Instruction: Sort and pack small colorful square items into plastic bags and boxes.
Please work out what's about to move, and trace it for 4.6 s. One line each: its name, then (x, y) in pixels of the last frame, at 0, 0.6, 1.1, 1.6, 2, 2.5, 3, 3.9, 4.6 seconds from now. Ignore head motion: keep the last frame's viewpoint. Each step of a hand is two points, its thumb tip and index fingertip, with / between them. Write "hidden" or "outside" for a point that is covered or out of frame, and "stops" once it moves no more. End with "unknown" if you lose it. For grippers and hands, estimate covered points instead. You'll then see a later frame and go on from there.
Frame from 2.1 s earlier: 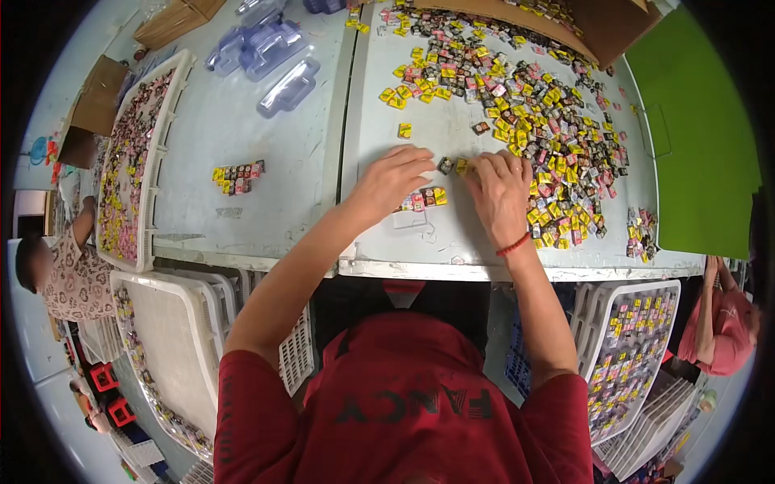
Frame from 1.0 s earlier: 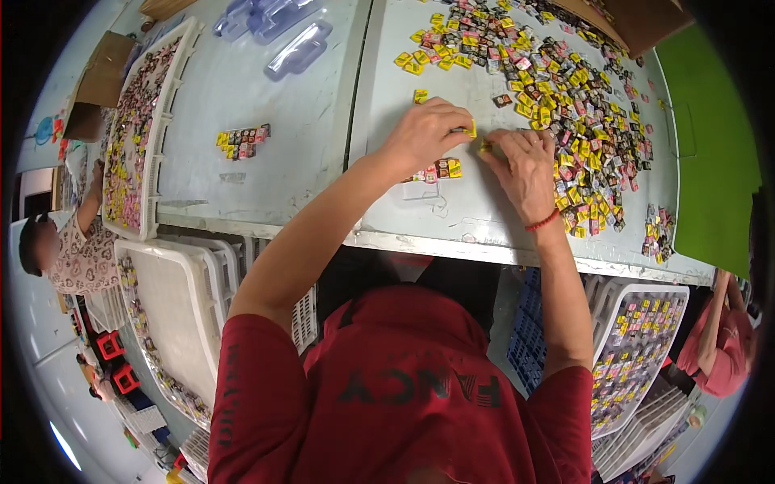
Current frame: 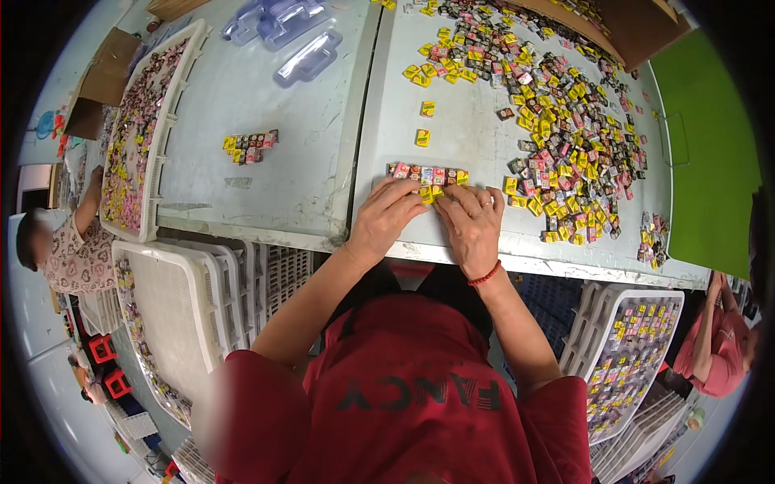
left hand: (422, 208)/(420, 198) (410, 211)/(417, 197) (405, 212)/(416, 197) (401, 204)/(409, 190) (404, 179)/(407, 165) (400, 179)/(401, 169) (398, 186)/(396, 154) (413, 212)/(415, 168) (377, 147)/(383, 146)
right hand: (442, 205)/(444, 199) (444, 207)/(444, 197) (437, 205)/(433, 194) (436, 207)/(432, 194) (435, 208)/(432, 194) (438, 209)/(435, 194) (436, 208)/(434, 190) (474, 178)/(487, 150) (474, 174)/(471, 169)

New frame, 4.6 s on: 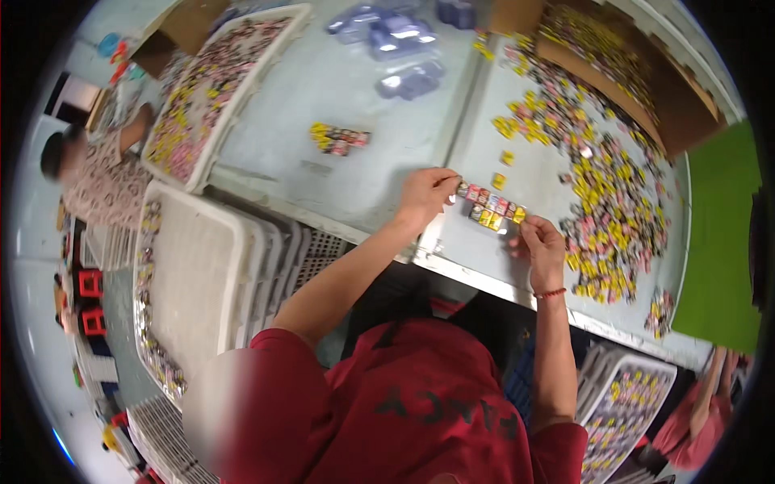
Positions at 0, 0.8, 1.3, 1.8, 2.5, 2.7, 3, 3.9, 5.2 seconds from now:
clear plastic blister tray: (490, 207) (334, 139) stops
clear plastic blister tray: hidden hidden hidden (392, 74) (464, 231) stops
small black square item: hidden hidden hidden hidden hidden (540, 202) (535, 204) hidden (525, 198)
left hand: (449, 179)/(451, 180) (304, 121)/(303, 126) (407, 101)/(404, 97) (405, 87)/(396, 86) (485, 265)/(491, 253) (515, 220)/(521, 206) (524, 211)/(531, 199) (529, 203)/(537, 192) (498, 251)/(514, 225)
right hand: (524, 223)/(522, 218) (376, 137)/(376, 139) (440, 234)/(441, 227) (444, 238)/(445, 226) (543, 223)/(554, 203) (578, 235)/(579, 221) (570, 235)/(574, 225) (544, 208)/(553, 200) (563, 220)/(567, 208)

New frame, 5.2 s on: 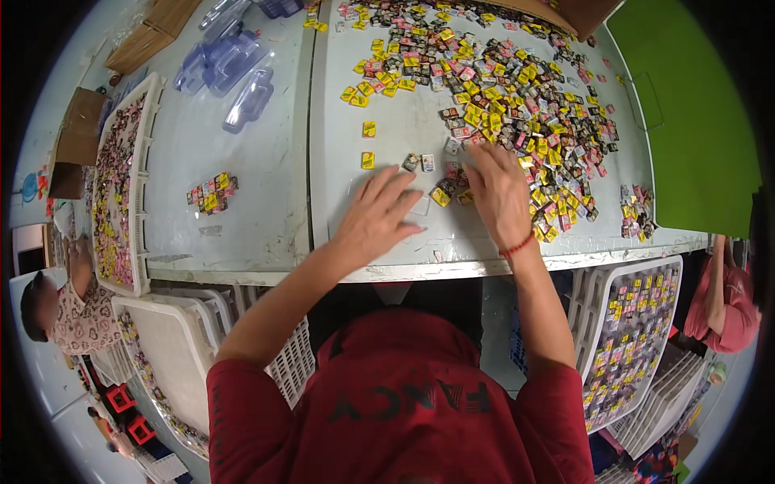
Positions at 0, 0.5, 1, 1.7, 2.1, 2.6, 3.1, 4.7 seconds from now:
small yellow square item: (440, 196) (440, 196) (440, 196) (379, 212) (348, 220) (343, 207) (343, 216) hidden
small black square item: (447, 186) (447, 186) (444, 187) hidden hidden (356, 203) (353, 210) hidden
small yellow square item: hidden (461, 200) (468, 195) (472, 195) (381, 211) (368, 203) (371, 215) hidden
small black square item: (411, 162) (411, 162) (411, 162) (411, 162) (411, 162) (411, 162) (411, 162) (393, 201)
small white square item: (427, 162) (427, 162) (427, 162) (427, 162) (427, 162) (427, 162) (427, 162) (399, 200)
left hand: (411, 227)/(415, 194) (431, 219)/(426, 192) (432, 204)/(437, 179) (415, 166)/(412, 153) (357, 221)/(356, 211) (359, 220)/(355, 209) (347, 202)/(347, 191) (389, 212)/(388, 197)
right hand: (473, 165)/(472, 149) (470, 208)/(472, 190) (469, 201)/(470, 182) (473, 202)/(480, 187) (389, 220)/(386, 201) (374, 214)/(370, 202) (399, 207)/(398, 187) (404, 209)/(404, 192)

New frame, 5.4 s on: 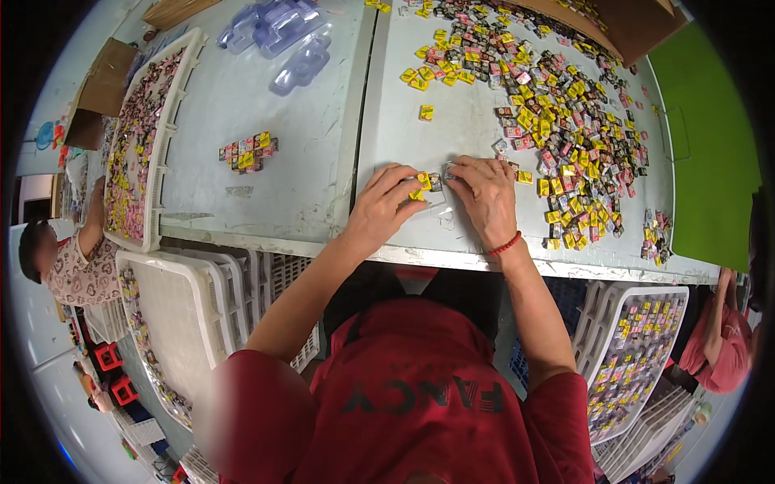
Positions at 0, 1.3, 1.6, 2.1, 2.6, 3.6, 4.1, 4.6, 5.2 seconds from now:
small pink square item: hidden (516, 141) (520, 131) (515, 132) (445, 184) stops
left hand: (420, 208)/(418, 186) (437, 221)/(443, 183) (433, 220)/(435, 172) (430, 214)/(435, 187) (428, 212)/(434, 185) (432, 197)/(442, 171) (491, 176)/(497, 165) (497, 193)/(505, 173) (506, 185)/(511, 174)
right hand: (453, 181)/(455, 169) (518, 149)/(524, 139) (520, 141)/(524, 130) (516, 137)/(519, 128) (455, 195)/(455, 184) (506, 194)/(512, 173) (521, 181)/(528, 169) stops

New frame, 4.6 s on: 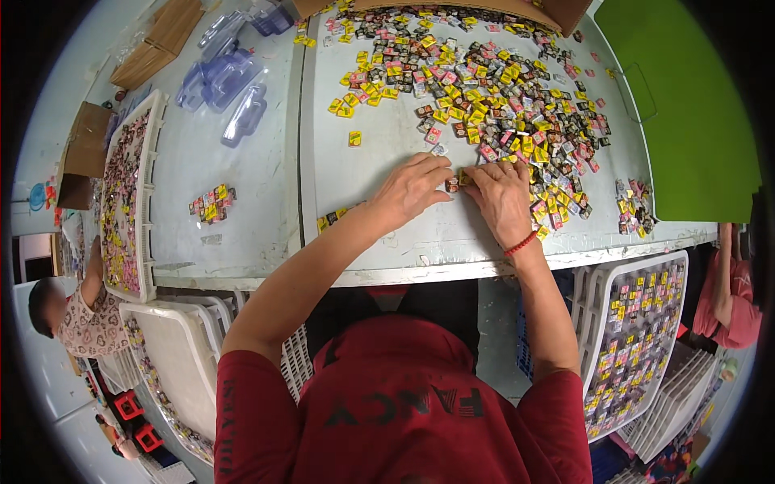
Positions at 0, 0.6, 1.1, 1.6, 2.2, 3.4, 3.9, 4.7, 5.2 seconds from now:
small brown square item: (452, 184) (450, 184) (351, 188) hidden hidden hidden hidden hidden hidden
small yellow square item: (464, 179) (460, 180) (405, 205) (366, 227) (368, 233) (366, 240) hidden hidden hidden
left hand: (444, 199)/(447, 178) (452, 189)/(454, 178) (362, 190)/(358, 182) (364, 240)/(362, 229) (362, 243)/(361, 232) (360, 250)/(354, 238) (368, 249)/(373, 240) (337, 241)/(325, 219) (325, 218)/(316, 204)
right hand: (470, 187)/(470, 171) (466, 185)/(468, 174) (417, 208)/(415, 196) (382, 230)/(375, 218) (383, 233)/(376, 222) (384, 237)/(379, 226) (386, 239)/(380, 230) (416, 217)/(420, 199) (414, 203)/(414, 190)

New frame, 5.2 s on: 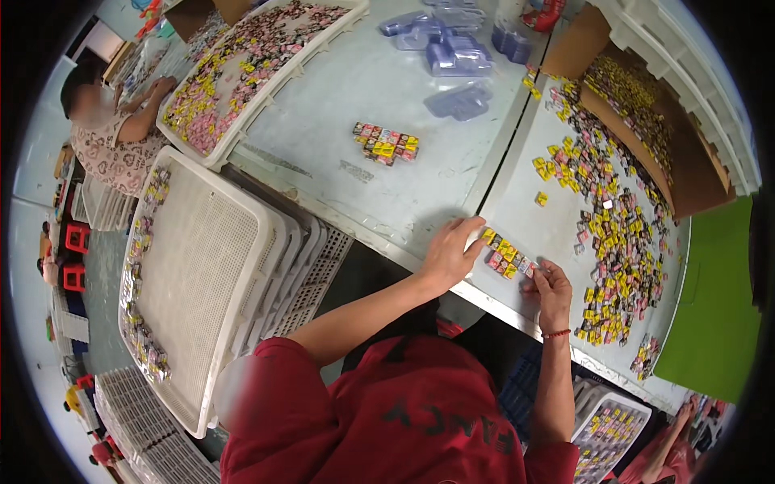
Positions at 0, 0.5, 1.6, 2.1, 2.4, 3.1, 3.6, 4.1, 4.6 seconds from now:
clear plastic blister tray: (507, 254) (507, 247) (387, 139) stops
clear plastic blister tray: hidden hidden hidden (463, 96) (458, 95) (510, 182) (525, 281) stops
left hand: (482, 237)/(481, 221) (485, 233)/(480, 217) (349, 136)/(345, 126) (474, 122)/(474, 109) (461, 117)/(456, 113) (488, 179)/(494, 174) (530, 225)/(542, 199) (522, 229)/(529, 216) (529, 232)/(538, 224)
right hand: (537, 270)/(538, 260) (542, 270)/(539, 266) (431, 146)/(437, 141) (488, 239)/(490, 229) (482, 251)/(484, 238) (558, 222)/(561, 212) (548, 196)/(558, 182) (591, 246)/(593, 233) (553, 253)/(561, 237)

